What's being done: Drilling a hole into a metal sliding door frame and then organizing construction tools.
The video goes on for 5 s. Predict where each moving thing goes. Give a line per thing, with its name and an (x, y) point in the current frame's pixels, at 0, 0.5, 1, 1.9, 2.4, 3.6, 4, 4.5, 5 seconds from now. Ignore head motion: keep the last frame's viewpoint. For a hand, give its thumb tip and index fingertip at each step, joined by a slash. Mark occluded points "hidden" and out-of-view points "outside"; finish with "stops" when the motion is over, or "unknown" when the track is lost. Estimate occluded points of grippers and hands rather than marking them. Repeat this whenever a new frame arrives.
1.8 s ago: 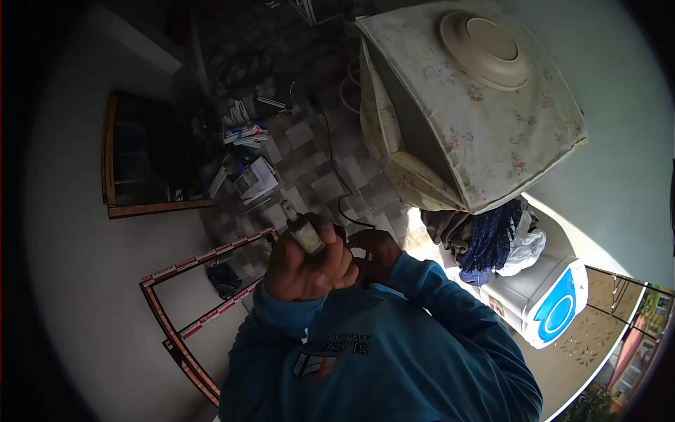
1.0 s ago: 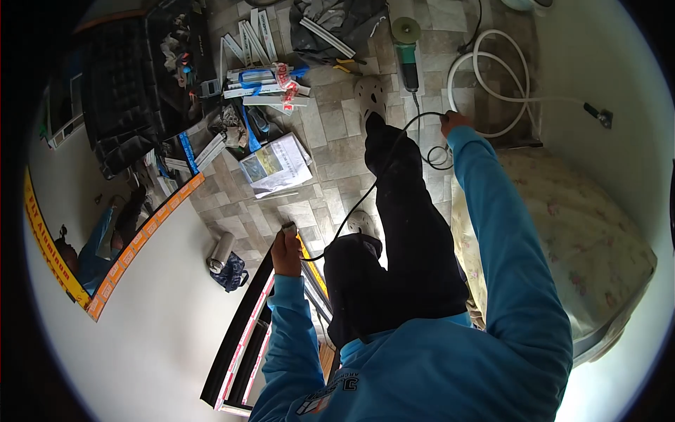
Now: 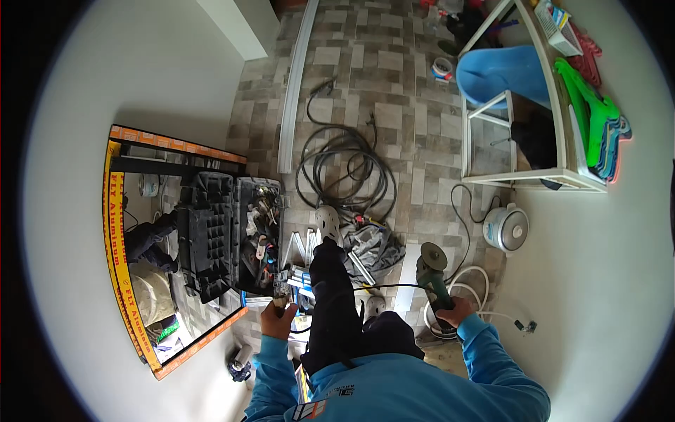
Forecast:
green angle grinder with black power cord: (433, 281) (404, 74) outside outside outside outside outside outside outside
left hand: (292, 303)/(291, 303) (332, 34)/(330, 45) outside outside outside outside outside outside outside
right hand: (436, 314)/(446, 306) (426, 119)/(429, 113) outside outside outside outside outside outside outside

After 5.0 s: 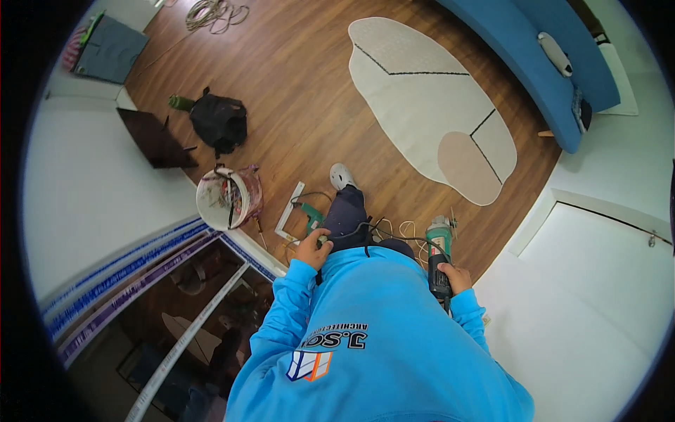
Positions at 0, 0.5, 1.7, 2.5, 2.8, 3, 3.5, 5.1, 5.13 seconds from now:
green angle grinder with black power cord: (439, 249) (418, 206) (463, 128) (439, 222) (450, 218) (455, 205) (415, 176) (422, 246) (425, 244)
left hand: (330, 245)/(327, 235) (280, 197)/(281, 196) (391, 273)/(384, 270) (296, 360)/(282, 354) (343, 341)/(335, 339) (362, 332)/(354, 330) (360, 277)/(352, 277) (420, 253)/(408, 237) (423, 252)/(409, 238)
right hand: (441, 266)/(440, 272) (422, 228)/(429, 235) (475, 143)/(477, 148) (460, 245)/(455, 239) (469, 234)/(469, 225) (472, 218)/(474, 211) (439, 187)/(438, 174) (471, 228)/(446, 215) (473, 225)/(447, 212)

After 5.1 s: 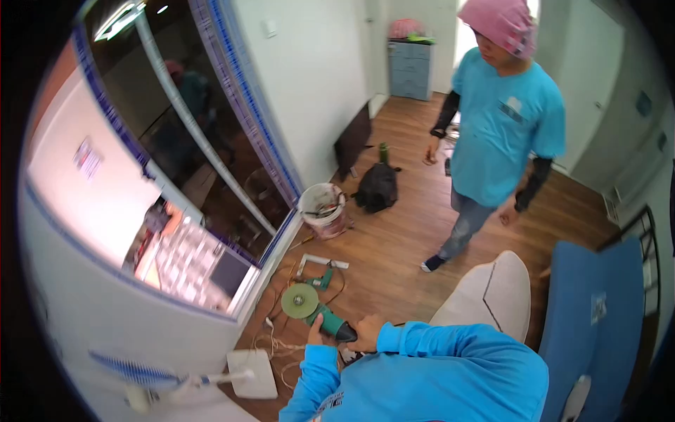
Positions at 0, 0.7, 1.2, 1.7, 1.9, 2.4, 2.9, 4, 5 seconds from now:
green angle grinder with black power cord: (324, 318) (330, 366) outside outside outside (259, 376) (247, 356) (251, 349) (243, 347)
left hand: (317, 316)/(326, 313) (315, 374)/(315, 353) outside outside outside (249, 376)/(262, 369) (236, 356)/(245, 349) (241, 344)/(246, 344) (240, 342)/(246, 342)
right hand: (348, 349)/(352, 330) (334, 317)/(335, 328) (412, 242)/(411, 243) (429, 161)/(433, 152) (378, 188)/(384, 189) (326, 180)/(330, 184) (276, 231)/(283, 231) (293, 252)/(298, 248) (229, 291)/(239, 292)

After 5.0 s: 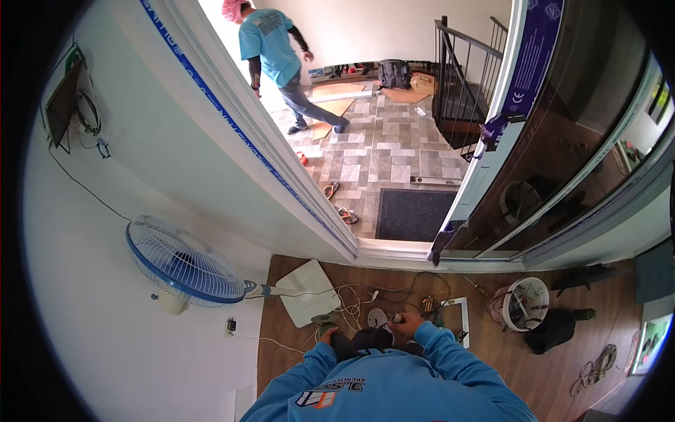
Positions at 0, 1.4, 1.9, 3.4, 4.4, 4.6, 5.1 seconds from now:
green angle grinder with black power cord: (330, 331) (413, 311) (413, 308) hidden hidden hidden hidden
dark gray backpack: (394, 74) (394, 74) (394, 74) (394, 74) (394, 77) (397, 88) (395, 94)
left hand: (334, 327)/(338, 330) (372, 354)/(369, 345) (361, 344)/(358, 338) (328, 131)/(326, 139) (390, 62)/(389, 62) (399, 76)/(398, 77) (392, 83)/(392, 83)
right hand: (387, 324)/(392, 324) (413, 326)/(420, 314) (417, 317)/(424, 305) (395, 89)/(397, 88) (396, 76)/(396, 78) (403, 79)/(403, 80) (405, 82)/(405, 81)

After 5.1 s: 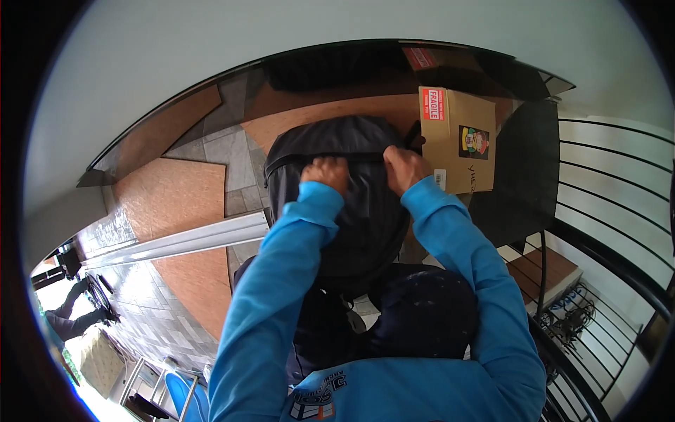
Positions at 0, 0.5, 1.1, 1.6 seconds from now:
dark gray backpack: (348, 200) (334, 208) (341, 215) (331, 217)
left hand: (332, 167)/(329, 165) (337, 174)/(334, 161) (326, 158)/(314, 144) (294, 152)/(288, 148)
right hand: (390, 165)/(392, 161) (354, 150)/(341, 139) (348, 150)/(342, 135) (345, 172)/(335, 146)

